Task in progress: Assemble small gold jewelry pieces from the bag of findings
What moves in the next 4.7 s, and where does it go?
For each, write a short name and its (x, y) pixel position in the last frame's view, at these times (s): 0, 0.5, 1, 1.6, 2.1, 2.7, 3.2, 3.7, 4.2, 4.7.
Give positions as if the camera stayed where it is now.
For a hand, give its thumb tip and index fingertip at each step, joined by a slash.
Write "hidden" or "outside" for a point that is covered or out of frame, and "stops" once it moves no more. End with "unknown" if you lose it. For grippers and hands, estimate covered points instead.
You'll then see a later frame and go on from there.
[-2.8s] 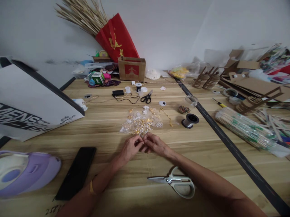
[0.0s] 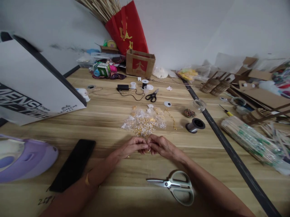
right hand: (149, 144)/(149, 148) (148, 147)/(146, 147) (149, 147)/(148, 149) (149, 146)/(148, 148) (148, 146)/(148, 148) (149, 147)/(148, 148) (150, 147)/(149, 148) (152, 149)/(148, 149) (149, 146)/(147, 146) (148, 146)/(149, 149)

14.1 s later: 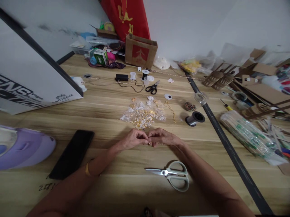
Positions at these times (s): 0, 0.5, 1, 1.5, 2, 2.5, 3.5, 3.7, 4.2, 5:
small gold beaded jewelry piece: (150, 143) (149, 142) (148, 138) (147, 136) stops
left hand: (149, 144)/(149, 143) (149, 140)/(148, 141) (148, 135)/(146, 136) (147, 132)/(144, 133) (148, 133)/(145, 133) (149, 134)/(146, 135) (148, 136)/(146, 137) (148, 136)/(146, 137) (147, 137)/(146, 138) (149, 134)/(145, 135)
right hand: (149, 141)/(149, 144) (149, 137)/(148, 140) (150, 137)/(148, 135) (150, 132)/(149, 133) (150, 132)/(149, 133) (150, 131)/(149, 132) (148, 133)/(147, 133) (148, 134)/(147, 134) (148, 135)/(147, 136) (149, 131)/(149, 134)

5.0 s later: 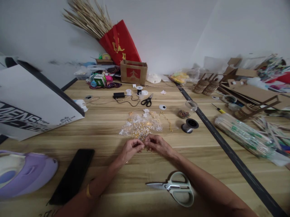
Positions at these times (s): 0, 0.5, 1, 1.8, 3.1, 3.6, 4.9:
right hand: (145, 143)/(146, 146) (147, 143)/(150, 147) (144, 146)/(146, 149) (146, 146)/(144, 146) (146, 148)/(145, 149) stops

